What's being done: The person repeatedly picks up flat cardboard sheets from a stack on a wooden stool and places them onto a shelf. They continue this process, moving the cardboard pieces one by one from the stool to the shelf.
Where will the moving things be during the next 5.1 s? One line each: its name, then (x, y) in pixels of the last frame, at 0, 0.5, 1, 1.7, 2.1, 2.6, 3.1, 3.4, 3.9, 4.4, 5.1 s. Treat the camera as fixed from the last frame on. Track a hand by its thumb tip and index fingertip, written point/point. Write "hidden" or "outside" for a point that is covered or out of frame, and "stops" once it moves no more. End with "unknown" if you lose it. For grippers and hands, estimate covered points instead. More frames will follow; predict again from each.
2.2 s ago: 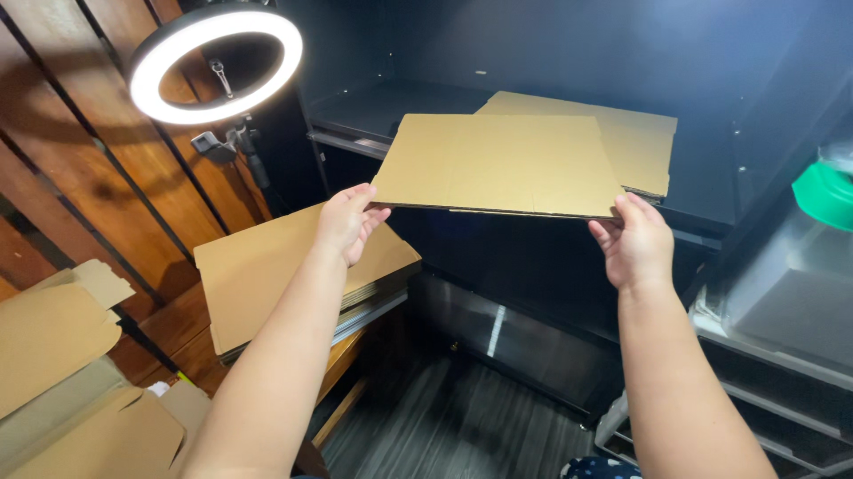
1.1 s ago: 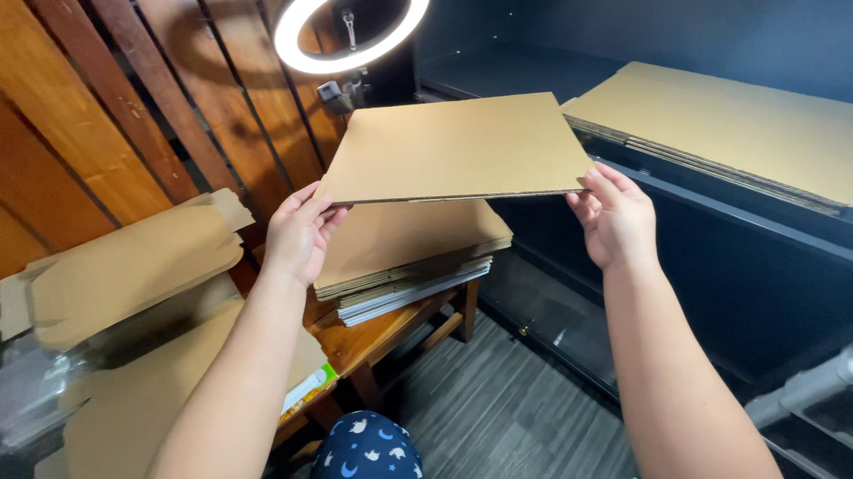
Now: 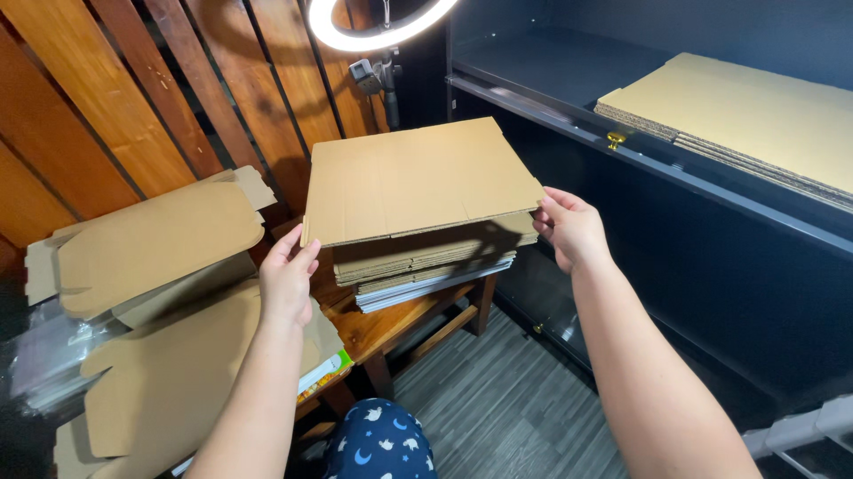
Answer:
flat brown cardboard sheet: (416, 178) (420, 185) (419, 197) (418, 200) (424, 205) stops
left hand: (319, 241)/(302, 226) (338, 248)/(322, 235) (350, 259)/(332, 247) (349, 263)/(332, 251) (370, 275)/(362, 248) (381, 294)/(373, 262) (437, 372)/(444, 365) (460, 404)/(463, 393) (464, 406)/(461, 396) stops
right hand: (541, 197)/(543, 192) (532, 210)/(536, 199) (527, 222)/(531, 210) (529, 225)/(533, 213) (528, 240)/(528, 218) (533, 264)/(533, 229) (667, 406)/(662, 396) outside outside stops

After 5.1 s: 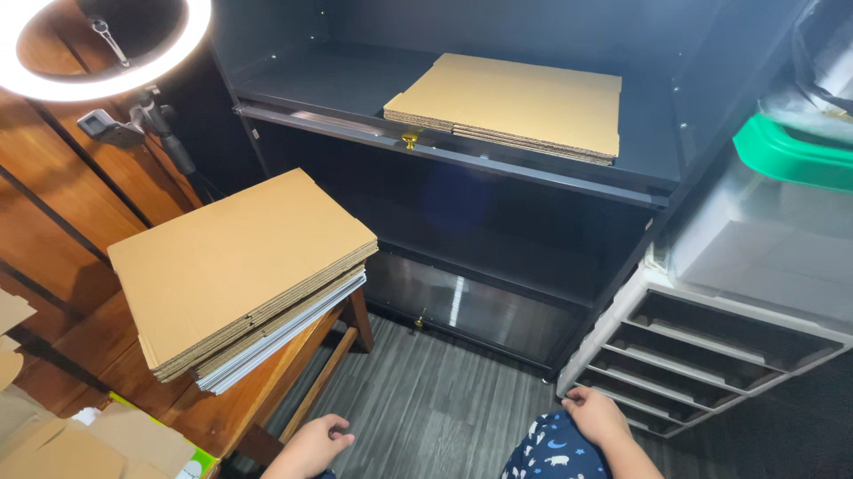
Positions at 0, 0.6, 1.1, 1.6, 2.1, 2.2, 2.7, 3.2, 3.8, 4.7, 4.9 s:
flat brown cardboard sheet: (514, 100) (514, 100) (514, 100) (514, 100) (517, 89) (516, 87) (516, 88) (514, 92) (503, 111) (378, 133) (326, 144)
left hand: (352, 437)/(348, 429) (367, 416)/(369, 405) (425, 188)/(428, 184) (416, 106)/(385, 86) (414, 118)/(377, 100) (405, 121)/(384, 104) (403, 115)/(397, 102) (388, 93)/(375, 103) (373, 135)/(365, 133) (243, 185)/(233, 176) (182, 212)/(173, 203)
right hand: (563, 401)/(566, 398) (564, 374)/(559, 369) (602, 168)/(604, 161) (608, 139)/(622, 127) (613, 137)/(618, 135) (616, 139)/(616, 138) (624, 132)/(621, 141) (630, 131)/(630, 133) (611, 150)/(622, 149) (517, 158)/(524, 148) (470, 157)/(477, 148)

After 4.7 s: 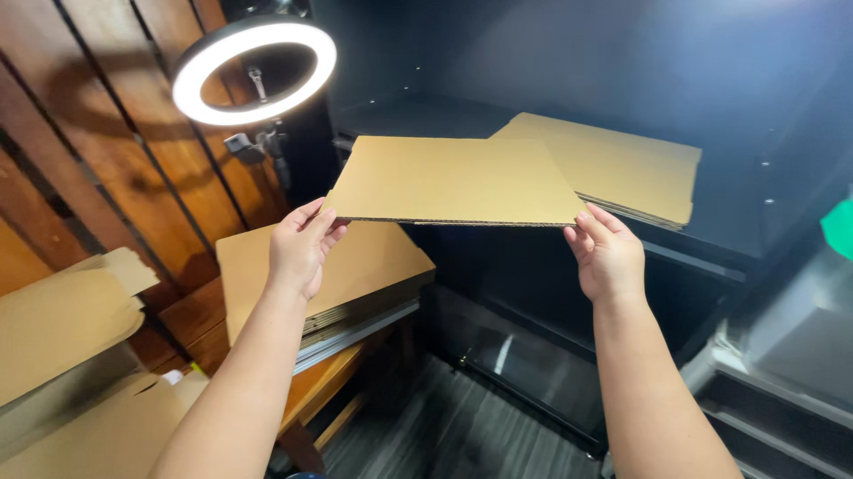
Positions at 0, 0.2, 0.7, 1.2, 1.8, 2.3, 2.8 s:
flat brown cardboard sheet: (452, 178) (404, 183) (319, 201) (284, 219) (302, 245) (312, 254) (309, 258)
left hand: (333, 209)/(326, 200) (284, 224)/(278, 216) (194, 265)/(189, 255) (167, 296)/(159, 285) (211, 321)/(195, 311) (235, 328)/(218, 318) (233, 333)/(215, 324)
right hand: (580, 214)/(588, 206) (532, 208)/(541, 201) (451, 205)/(459, 196) (414, 217)/(422, 213) (411, 247)/(413, 238) (423, 261)/(422, 249) (423, 264)/(423, 253)

